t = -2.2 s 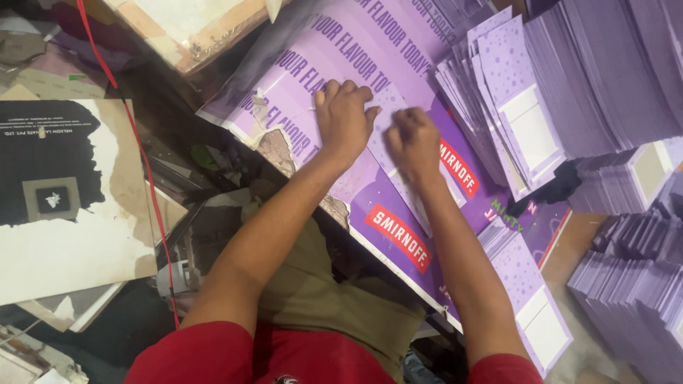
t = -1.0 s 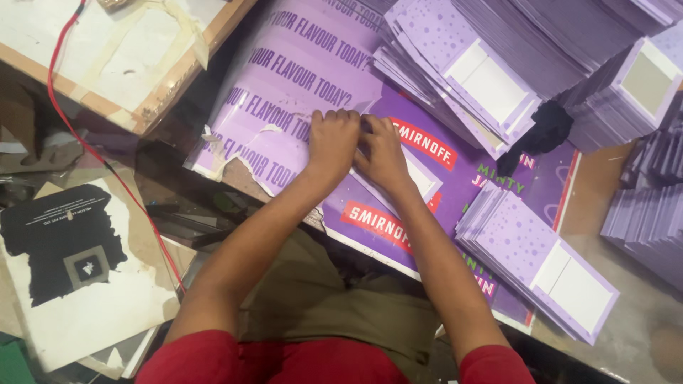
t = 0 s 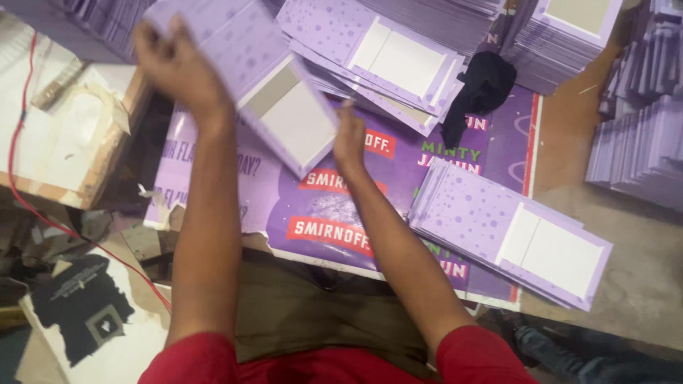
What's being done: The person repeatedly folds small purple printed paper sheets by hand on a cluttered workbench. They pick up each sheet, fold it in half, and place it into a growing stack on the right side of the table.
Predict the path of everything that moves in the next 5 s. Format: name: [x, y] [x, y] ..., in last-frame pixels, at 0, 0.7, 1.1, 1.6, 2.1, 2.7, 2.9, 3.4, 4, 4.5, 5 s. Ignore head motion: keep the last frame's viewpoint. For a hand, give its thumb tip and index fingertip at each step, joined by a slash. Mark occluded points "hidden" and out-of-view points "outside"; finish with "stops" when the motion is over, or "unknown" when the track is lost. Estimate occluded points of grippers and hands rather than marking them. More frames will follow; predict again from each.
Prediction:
purple dotted sheet with white and grey panel: [248, 80] [384, 52] stops
purple dotted sheet with white panel: [518, 235] [518, 235] [502, 242] [486, 240] [474, 236] [476, 228] [475, 221] [477, 221] [483, 217] [508, 227] [486, 225]
purple dotted sheet with white panel: hidden hidden hidden hidden hidden hidden hidden hidden hidden [516, 170] [597, 312]
left hand: [178, 26]/[160, 20] [451, 172]/[420, 131] [445, 198]/[426, 182] [429, 182]/[422, 167] [430, 184]/[425, 171] [428, 181]/[421, 166] [427, 179]/[421, 163] [427, 180]/[422, 165] [425, 174]/[433, 162] [439, 189]/[437, 155] [419, 193]/[430, 163]
right hand: [354, 103]/[331, 109] [283, 145]/[282, 140] [285, 225]/[276, 204] [492, 289]/[526, 284] [515, 271]/[555, 276] [522, 257]/[544, 272] [532, 247]/[561, 269] [561, 245]/[579, 270] [592, 299]/[532, 223] [532, 263]/[497, 213] [470, 248]/[462, 237]

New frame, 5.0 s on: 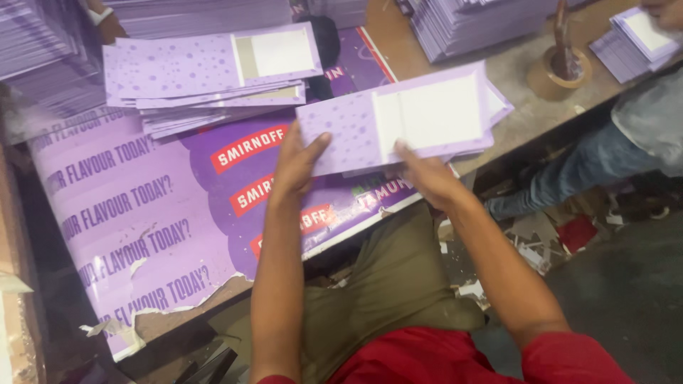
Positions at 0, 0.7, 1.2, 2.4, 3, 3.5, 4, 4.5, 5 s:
purple dotted sheet with white panel: [390, 119] [260, 210] [294, 223] [263, 214] [266, 204] [273, 210] [269, 215] [260, 214] [266, 215]
purple dotted sheet with white panel: [493, 107] [433, 108] stops
left hand: [330, 140]/[319, 115] [227, 204]/[208, 186] [256, 203]/[238, 181] [212, 215]/[194, 216] [206, 211]/[187, 208] [210, 206]/[203, 205] [214, 223]/[193, 210] [201, 227]/[177, 223] [195, 227]/[189, 221]
right hand: [395, 145]/[386, 146] [276, 238]/[259, 226] [274, 224]/[259, 205] [253, 234]/[232, 214] [240, 204]/[227, 187] [233, 206]/[219, 193] [233, 204]/[221, 184] [236, 201]/[224, 185] [234, 202]/[228, 187]

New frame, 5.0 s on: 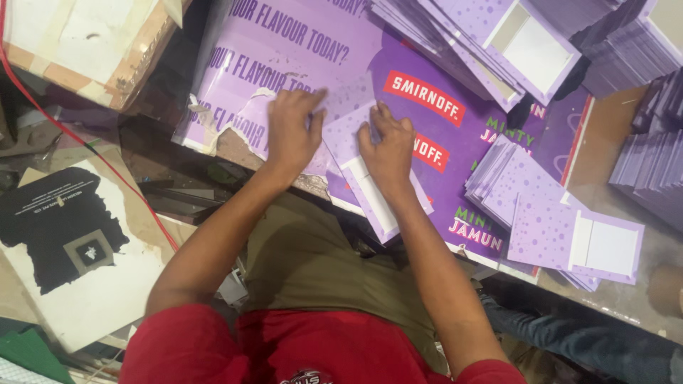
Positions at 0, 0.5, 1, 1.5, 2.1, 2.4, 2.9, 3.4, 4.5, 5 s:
purple dotted sheet with white panel: [371, 160] [378, 171] [422, 34] [506, 2] stops
purple dotted sheet with white panel: [575, 238] [575, 238] [575, 238] [592, 253] [570, 241] [574, 256] [508, 236] [357, 192] [354, 138] [369, 145]
left hand: [325, 110]/[328, 101] [329, 136]/[341, 118] [322, 7]/[323, 20] [499, 86]/[481, 46] [504, 221]/[509, 186] [499, 211]/[506, 186] [493, 209]/[497, 168] [327, 158]/[324, 141] [324, 107]/[316, 78] [325, 125]/[315, 99]
right hand: [364, 125]/[371, 108] [361, 124]/[365, 113] [496, 213]/[523, 198] [493, 241]/[535, 215] [507, 257]/[529, 236] [527, 258]/[534, 248] [458, 250]/[458, 245] [382, 245]/[373, 210] [341, 132]/[338, 108] [348, 119]/[346, 104]

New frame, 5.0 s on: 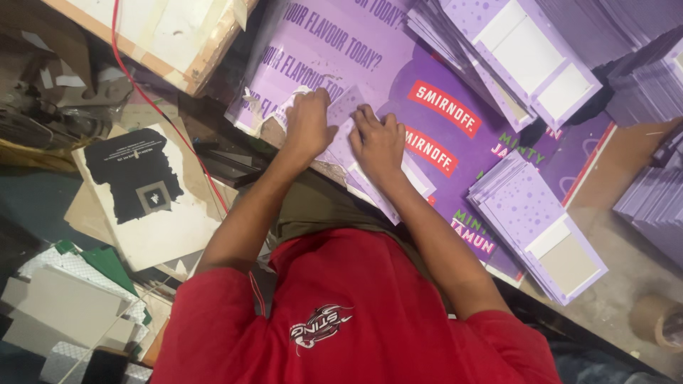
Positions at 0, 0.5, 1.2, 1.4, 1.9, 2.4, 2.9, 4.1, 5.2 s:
purple dotted sheet with white panel: [368, 158] [379, 162] [366, 152] [381, 162] [356, 141] [356, 138] [358, 138] [500, 29] [514, 61]
purple dotted sheet with grey panel: [542, 229] [542, 229] [542, 229] [542, 229] [542, 229] [542, 229] [542, 229] [526, 235] [571, 265]
left hand: [333, 130]/[325, 105] [343, 138]/[349, 116] [321, 120]/[313, 109] [342, 133]/[344, 122] [334, 135]/[320, 114] [332, 122]/[318, 108] [337, 130]/[327, 113] [458, 6]/outside [507, 221]/[518, 177]
right hand: [354, 128]/[355, 113] [356, 130]/[359, 119] [352, 140]/[357, 118] [353, 139]/[357, 122] [359, 169]/[363, 150] [359, 166]/[362, 145] [358, 166]/[361, 144] [545, 259]/[593, 272] [640, 340]/[657, 338]

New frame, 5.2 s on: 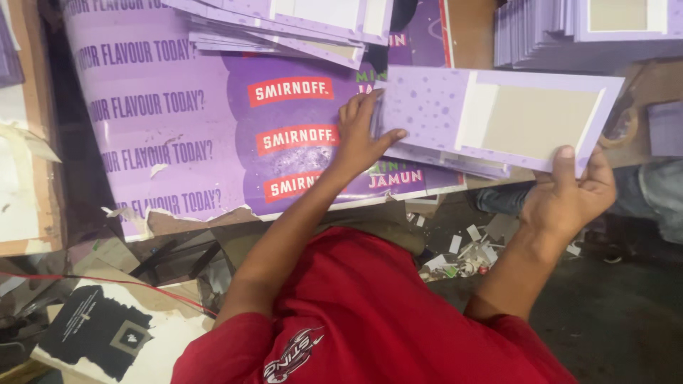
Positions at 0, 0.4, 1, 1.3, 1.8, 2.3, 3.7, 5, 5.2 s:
purple dotted sheet with grey panel: [496, 117] [335, 153] [263, 166] [266, 172] [280, 178] [266, 175] [265, 180] [277, 194] [257, 191]
left hand: [401, 135]/[378, 93] [266, 149]/[263, 128] [218, 162]/[198, 146] [216, 165]/[187, 140] [220, 168]/[207, 148] [218, 169]/[202, 163] [235, 174]/[205, 159] [225, 206]/[220, 200] [226, 196]/[212, 208]
right hand: [561, 153]/[575, 141] [399, 181]/[415, 159] [242, 158]/[232, 147] [231, 173]/[220, 159] [234, 155]/[226, 141] [241, 146]/[232, 134] [271, 189]/[258, 177] [265, 178]/[266, 164] [265, 212]/[253, 203]

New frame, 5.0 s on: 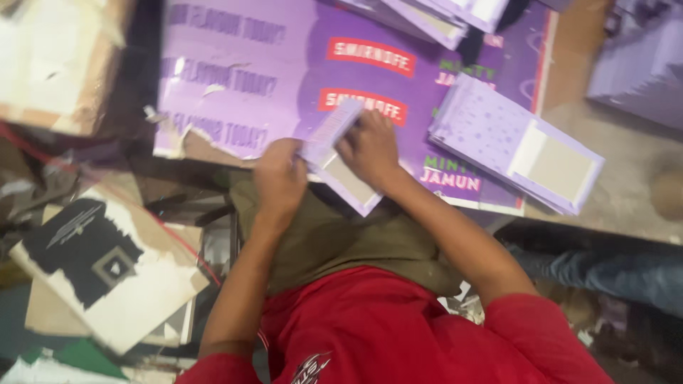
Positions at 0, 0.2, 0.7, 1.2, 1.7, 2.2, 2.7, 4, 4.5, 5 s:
purple dotted sheet with grey panel: [347, 160] [324, 153] [345, 178] [369, 177] [368, 172] [350, 142] [312, 111] outside outside outside
purple dotted sheet with grey panel: [521, 144] [521, 144] [521, 144] [521, 144] [521, 144] [521, 144] [521, 144] [521, 144] [521, 144] [486, 134]
left hand: [298, 152]/[298, 143] [294, 148]/[276, 156] [295, 153]/[286, 154] [301, 162]/[294, 159] [311, 156]/[310, 150] [332, 119]/[322, 108] [338, 69]/[340, 53] outside [473, 117]/[457, 59] [419, 86]/[416, 70]
right hand: [339, 142]/[344, 130] [327, 175]/[319, 162] [313, 179]/[306, 165] [322, 186]/[316, 166] [349, 156]/[358, 151] [378, 134]/[385, 117] [346, 119]/[348, 113] [335, 145]/[343, 144] [364, 180]/[372, 173] [525, 181]/[551, 165]

